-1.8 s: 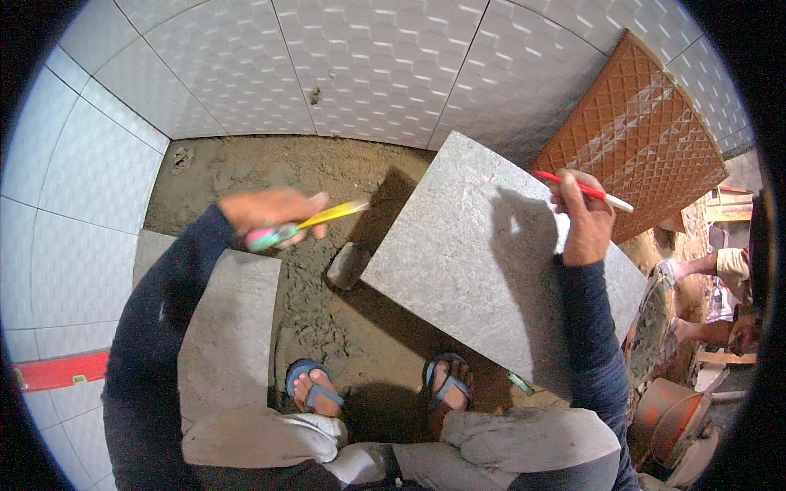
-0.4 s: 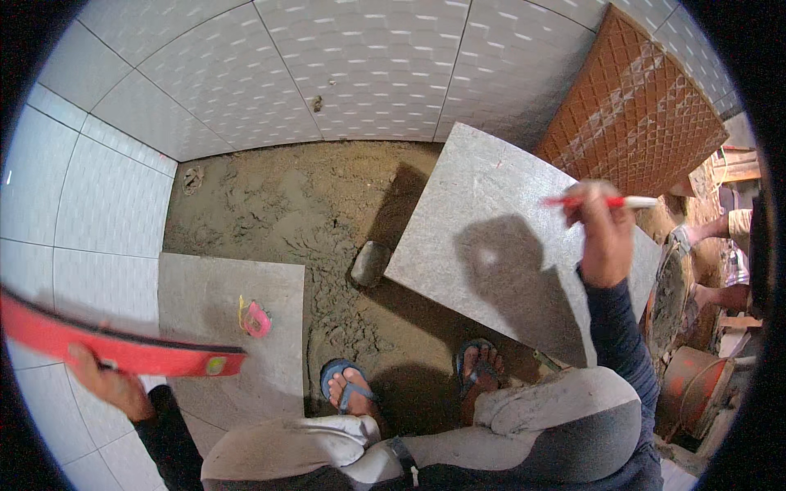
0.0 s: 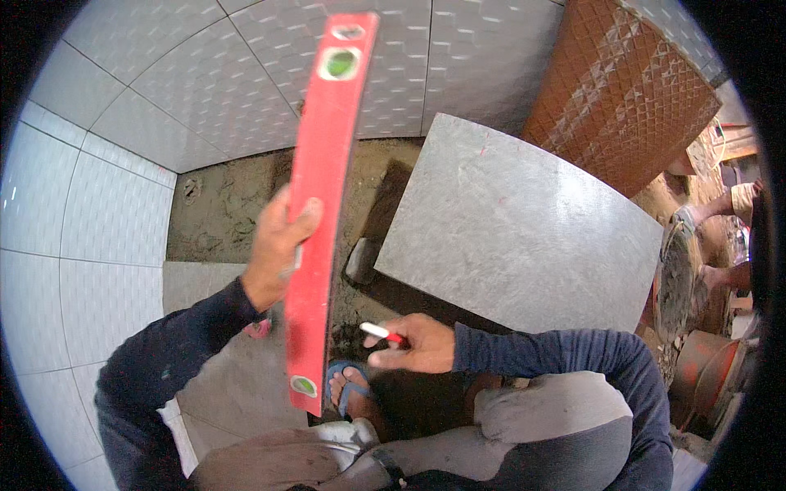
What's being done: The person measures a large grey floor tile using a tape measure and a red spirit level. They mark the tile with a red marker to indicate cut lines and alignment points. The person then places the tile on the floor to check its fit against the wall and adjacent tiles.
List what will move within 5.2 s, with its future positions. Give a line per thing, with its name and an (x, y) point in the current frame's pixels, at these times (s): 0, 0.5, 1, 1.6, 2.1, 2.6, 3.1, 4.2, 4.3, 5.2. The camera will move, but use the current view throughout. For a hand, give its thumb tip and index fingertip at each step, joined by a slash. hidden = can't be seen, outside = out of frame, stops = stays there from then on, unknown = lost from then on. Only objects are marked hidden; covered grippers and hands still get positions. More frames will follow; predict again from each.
red spirit level: (322, 215) (394, 233) (387, 245) stops
red marker with white cap: (386, 334) (389, 319) (378, 318) (381, 314) (380, 315) (378, 314) (380, 314) (490, 141) (485, 153) (471, 193)
left hand: (317, 201)/(327, 185) (395, 207)/(406, 207) (401, 191)/(398, 200) (407, 187)/(403, 199) (408, 187)/(404, 196) stops
right hand: (378, 356)/(378, 349) (355, 339)/(365, 336) (349, 339)/(359, 335) (349, 334)/(361, 334) (351, 333)/(362, 336) (348, 332)/(358, 333) (359, 328)/(375, 341) (475, 135)/(473, 130) (471, 147)/(468, 141) (459, 188)/(457, 178)

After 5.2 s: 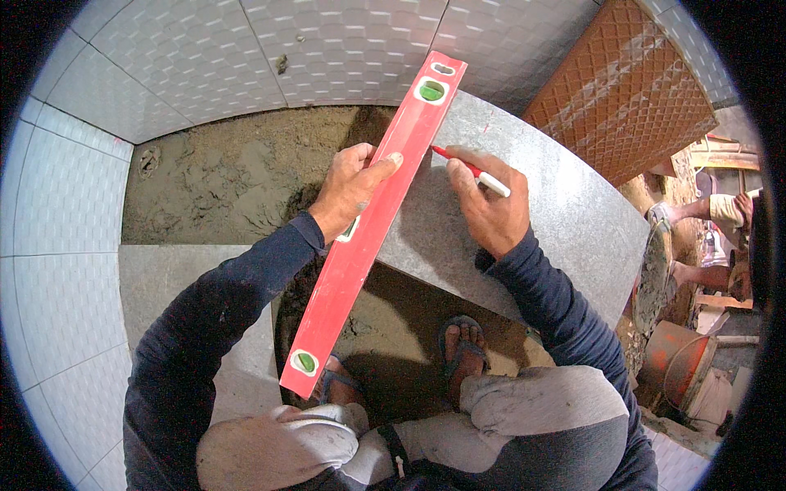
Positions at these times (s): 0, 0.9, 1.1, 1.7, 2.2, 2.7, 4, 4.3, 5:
red spirit level: (371, 223) (413, 208) (443, 234) (450, 242) (452, 247) (447, 245) stops
red marker with white cap: (472, 171) (465, 317) (449, 313) (452, 314) (448, 319) (441, 316) stops
left hand: (399, 158)/(393, 167) (428, 148)/(420, 157) (461, 167)/(447, 173) (489, 210)/(457, 167) (490, 216)/(465, 169) (482, 215)/(456, 164) (483, 218)/(461, 170) stops
right hand: (460, 163)/(456, 153) (443, 329)/(432, 337) (416, 341)/(423, 350) (418, 335)/(432, 350) (414, 340)/(429, 355) (410, 339)/(426, 353) (406, 339)/(420, 352) stops

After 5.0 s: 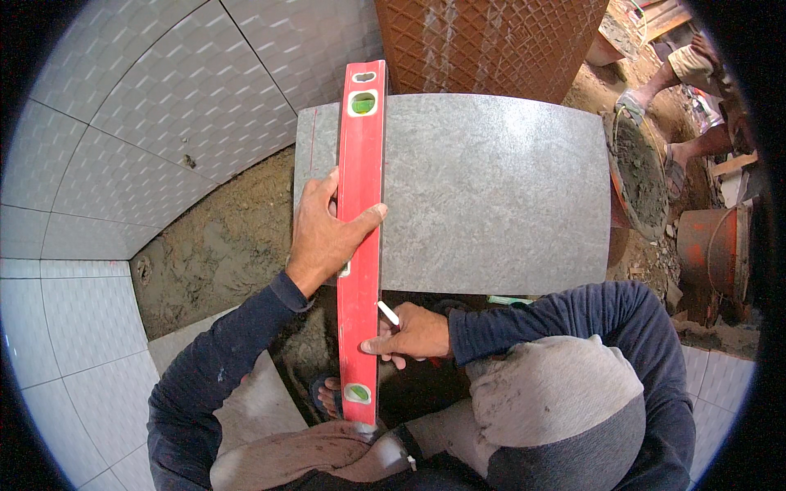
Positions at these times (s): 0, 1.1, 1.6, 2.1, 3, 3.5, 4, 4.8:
red spirit level: (362, 250) (361, 251) (363, 251) (362, 250) (363, 251) (358, 250) (198, 204) (382, 123)
red marker with white cap: (391, 315) (436, 213) (467, 135) (438, 107) (429, 179) (458, 159) (400, 280) (489, 123)
left hand: (382, 212)/(350, 179) (383, 212)/(354, 178) (381, 213)/(351, 175) (382, 213)/(351, 177) (382, 213)/(354, 174) (374, 211)/(351, 180) (125, 241)/(109, 170) (276, 150)/(287, 153)
right hand: (365, 346)/(391, 355) (407, 236)/(424, 263) (466, 101)/(448, 142) (421, 102)/(418, 105) (411, 180)/(410, 171) (440, 150)/(436, 163) (383, 364)/(346, 256) (486, 156)/(477, 102)

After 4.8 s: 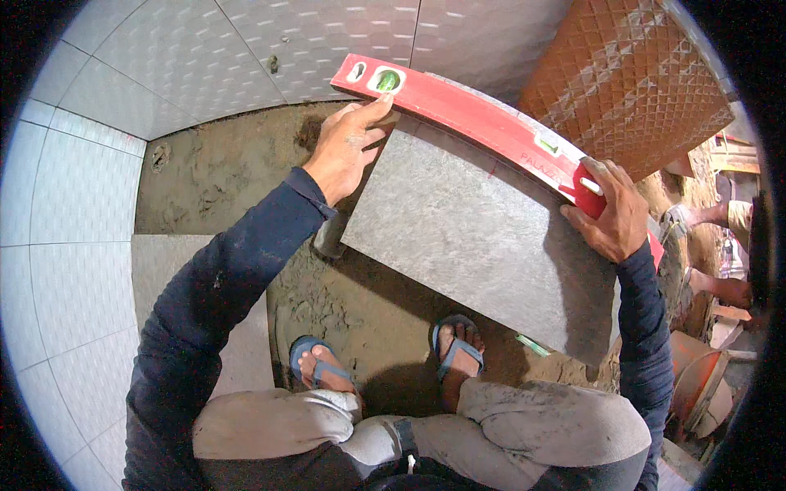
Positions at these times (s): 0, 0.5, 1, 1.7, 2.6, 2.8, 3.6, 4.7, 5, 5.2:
red marker with white cap: (591, 185) (587, 188) (590, 185) (586, 185) (585, 185) (584, 185) (459, 163) (535, 199) (567, 142) (570, 150)
left hand: (386, 98)/(390, 107) (389, 108)/(393, 104) (388, 113)/(392, 108) (387, 113)/(391, 109) (390, 112)/(390, 110) (391, 113)/(388, 112) (397, 113)/(397, 113) (400, 113)/(390, 113) (386, 115)/(384, 116) (379, 92)/(379, 95)
right hand: (573, 211)/(590, 162) (575, 214)/(586, 164) (575, 213)/(588, 163) (570, 212)/(584, 166) (570, 214)/(582, 169) (573, 207)/(586, 168) (453, 170)/(441, 148) (533, 204)/(526, 186) (545, 194)/(555, 145) (545, 196)/(558, 146)

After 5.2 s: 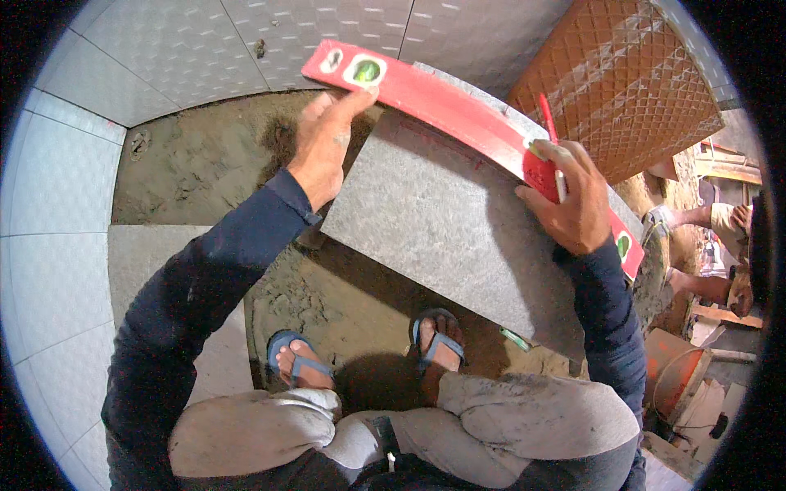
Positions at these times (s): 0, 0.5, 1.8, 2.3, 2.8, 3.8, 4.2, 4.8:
red spirit level: (488, 133) outside (68, 353) (73, 336) (70, 327) stops
red marker with white cap: (554, 145) (629, 23) (498, 125) (628, 141) (411, 183) (604, 161) (601, 171) (596, 172)
large grey floor tile: (469, 211) (469, 211) (469, 211) (469, 211) (469, 211) (474, 215) (488, 217) (466, 206)

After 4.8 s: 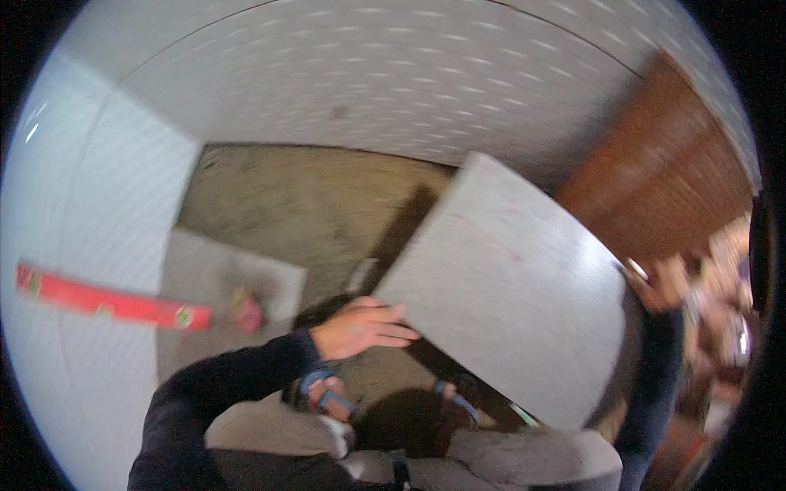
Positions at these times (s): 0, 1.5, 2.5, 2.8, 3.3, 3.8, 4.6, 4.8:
red spirit level: (111, 302) (111, 302) (111, 302) (111, 302) (113, 290) (99, 398) (563, 370) (560, 350)
red marker with white cap: (636, 269) (633, 393) (612, 424) (626, 425) (609, 478) outside (627, 467) (624, 453)
large grey floor tile: (510, 288) (541, 346) (519, 346) (529, 367) stops
left hand: (400, 305)/(400, 317) (373, 277)/(359, 279) (360, 290)/(365, 294) (202, 342)/(203, 350) (85, 256)/(88, 262) unknown
right hand: (636, 277)/(644, 274) (627, 386)/(614, 393) (604, 415)/(594, 423) (608, 423)/(612, 427) (595, 476)/(599, 481) outside (616, 461)/(619, 454) (616, 445)/(614, 441)

